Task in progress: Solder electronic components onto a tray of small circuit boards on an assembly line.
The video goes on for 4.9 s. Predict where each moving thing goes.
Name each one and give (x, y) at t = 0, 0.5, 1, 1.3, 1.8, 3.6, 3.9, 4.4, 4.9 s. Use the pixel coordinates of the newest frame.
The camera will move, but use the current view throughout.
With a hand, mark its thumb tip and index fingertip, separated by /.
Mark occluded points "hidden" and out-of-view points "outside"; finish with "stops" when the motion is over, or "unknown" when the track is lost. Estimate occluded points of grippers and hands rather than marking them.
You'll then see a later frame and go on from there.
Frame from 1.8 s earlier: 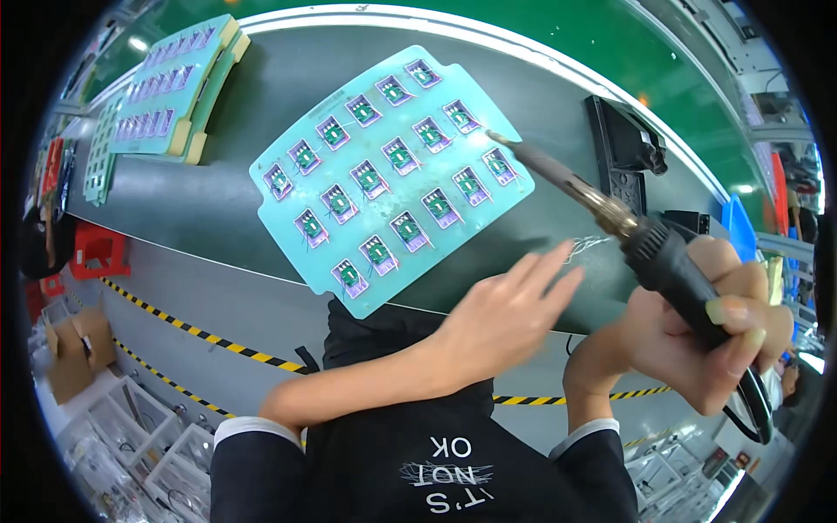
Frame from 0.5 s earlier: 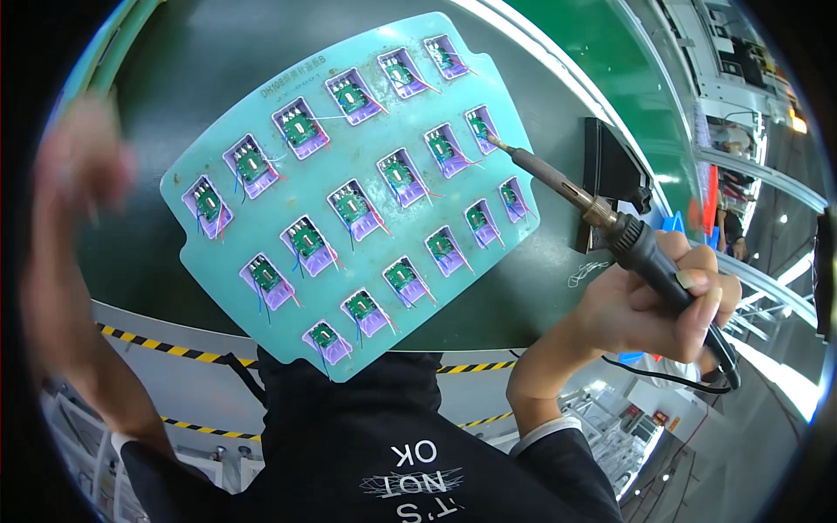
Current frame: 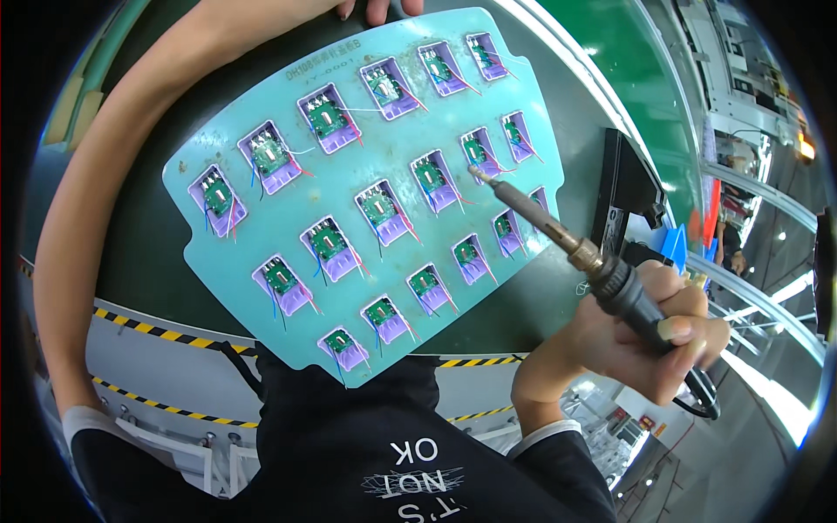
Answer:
soldering iron: (608, 278) (559, 262) (545, 267) (547, 264) (548, 269) (704, 306) (702, 295) (702, 287) (704, 278)
mint green slotted cover plate: (386, 194) (382, 197) (377, 199) (379, 196) (379, 198) (345, 185) (359, 187) (369, 201) (353, 206)
left hand: outside outside outside (444, 0)/outside (445, 1)/(442, 0) (135, 308)/(124, 221) (205, 270)/(169, 186) (199, 285)/(172, 196) (201, 292)/(153, 189)
right hand: (692, 353)/(675, 329) (637, 325)/(631, 318) (620, 327)/(623, 320) (622, 328)/(622, 319) (631, 332)/(632, 329) (706, 347)/(706, 345) (713, 340)/(705, 323) (720, 323)/(705, 310) (724, 322)/(708, 315)

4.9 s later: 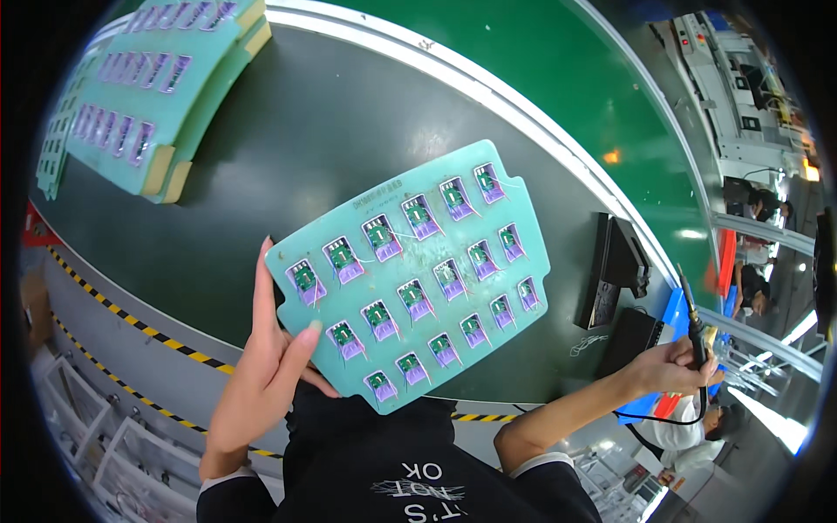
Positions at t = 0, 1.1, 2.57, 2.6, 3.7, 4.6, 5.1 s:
soldering iron: (696, 327) (679, 327) (698, 366) (697, 364) (693, 351) (673, 327) (669, 323)
mint green slotted cover plate: (421, 282) (414, 275) (549, 57) (550, 51) (625, 62) hidden hidden
yellow tray of purple parts: hidden hidden (570, 119) (572, 106) (617, 102) stops
left hand: (316, 330)/(269, 248) (305, 331)/(253, 239) (497, 23)/(504, 23) (504, 24)/(509, 24) (621, 66)/(611, 66) unknown
right hand: (716, 361)/(700, 358) (707, 359)/(691, 363) (706, 371)/(698, 370) (705, 369)/(697, 368) (708, 365)/(698, 365) (701, 347)/(690, 351) (700, 342)/(687, 344)

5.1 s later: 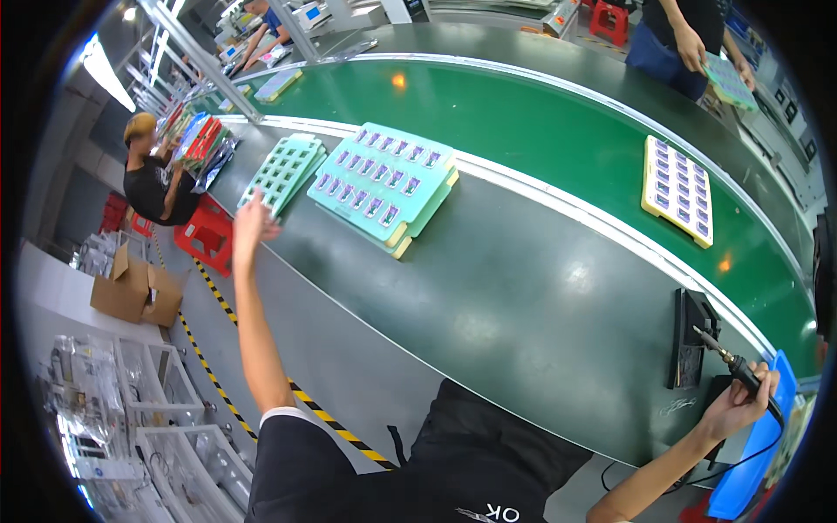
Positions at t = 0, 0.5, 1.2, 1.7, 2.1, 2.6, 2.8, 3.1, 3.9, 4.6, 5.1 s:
soldering iron: (740, 370) (738, 368) (735, 368) (731, 366) (730, 382) (739, 375) (738, 372) (735, 359) (735, 361) (725, 364) (652, 382)
green-covered tray of circuit boards: (383, 178) (378, 178) (324, 272) (559, 339) (581, 341) (571, 341) stops
left hand: (260, 187)/(270, 211) (323, 192)/(331, 196) (274, 276)/(290, 259) (575, 270)/(572, 266) (604, 270)/(600, 265) (583, 244)/(556, 262) (588, 245)/(569, 262) (587, 248)/(569, 262) (590, 249)/(567, 266) (571, 260)/(547, 261) (575, 265)/(552, 263)
right hand: (769, 378)/(758, 385) (767, 376)/(756, 383) (766, 383)/(756, 381) (767, 393)/(757, 395) (769, 399)/(754, 403) (765, 387)/(754, 397) (763, 381)/(750, 390) (761, 372)/(748, 381) (762, 377)/(747, 382) (757, 384)/(742, 378) (685, 406)/(683, 400)

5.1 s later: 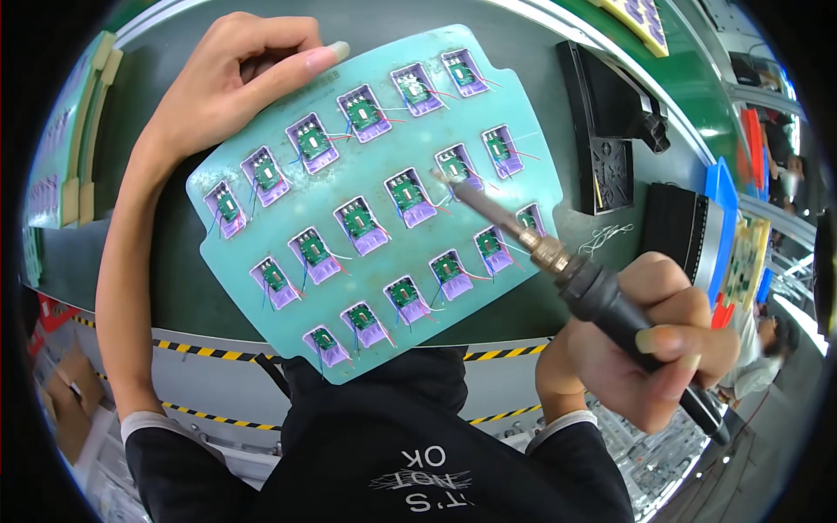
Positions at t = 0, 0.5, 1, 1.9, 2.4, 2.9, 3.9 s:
soldering iron: (588, 288) (534, 276) (525, 272) (612, 258) (574, 243) (572, 244) (627, 252)
right hand: (674, 376)/(666, 345) (621, 345)/(619, 331) (617, 372)/(617, 310) (701, 327)/(687, 305) (668, 300)/(650, 297) (664, 303)/(648, 296) (704, 322)/(684, 310)

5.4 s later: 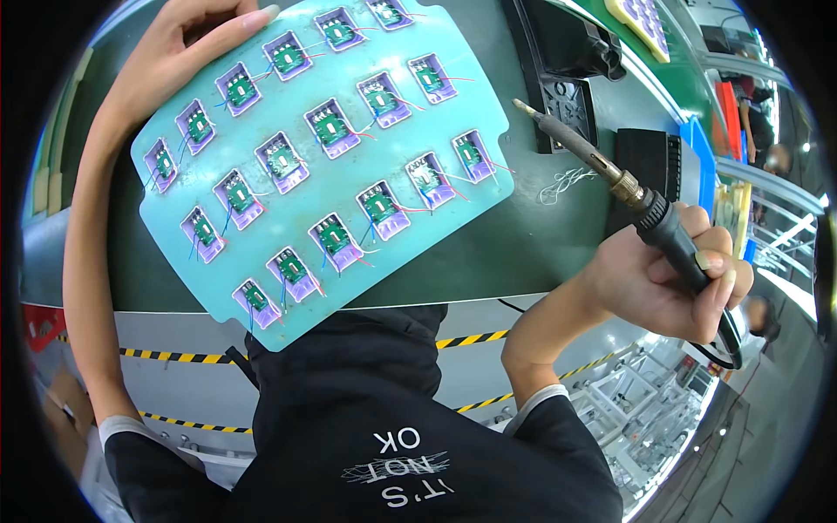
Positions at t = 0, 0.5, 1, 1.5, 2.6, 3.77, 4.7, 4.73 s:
soldering iron: (657, 220) (654, 213) (613, 217) (585, 206) (550, 252) (555, 266) (645, 212) (645, 211)
left hand: (250, 22)/(219, 42) (279, 12)/(246, 36) (260, 25)/(263, 26) (287, 7)/(244, 34) (283, 15)/(250, 39) (267, 18)/(238, 41) (284, 15)/(251, 40) (284, 15)/(250, 40)
right hand: (721, 280)/(705, 278) (721, 272)/(698, 265) (695, 263)/(669, 257) (663, 242)/(649, 248) (651, 295)/(640, 290) (664, 328)/(646, 302) (716, 252)/(692, 245) (717, 252)/(691, 245)

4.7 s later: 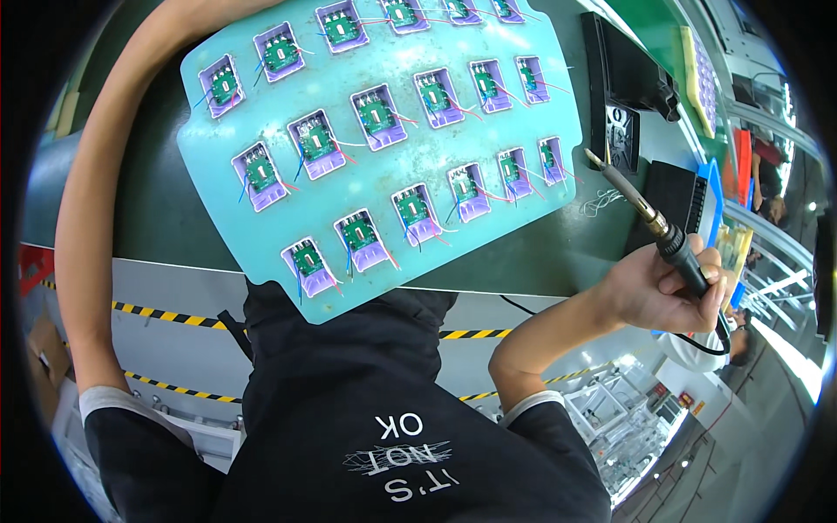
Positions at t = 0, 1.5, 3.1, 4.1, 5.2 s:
soldering iron: (672, 243) (671, 267) (685, 254) (663, 256) (669, 244)
left hand: outside outside (126, 268)/(162, 259) (197, 168)/(232, 213) (211, 162)/(249, 131)
right hand: (726, 291)/(707, 281) (714, 315)/(700, 299) (723, 283)/(697, 292) (707, 297)/(694, 291) (714, 278)/(696, 280)

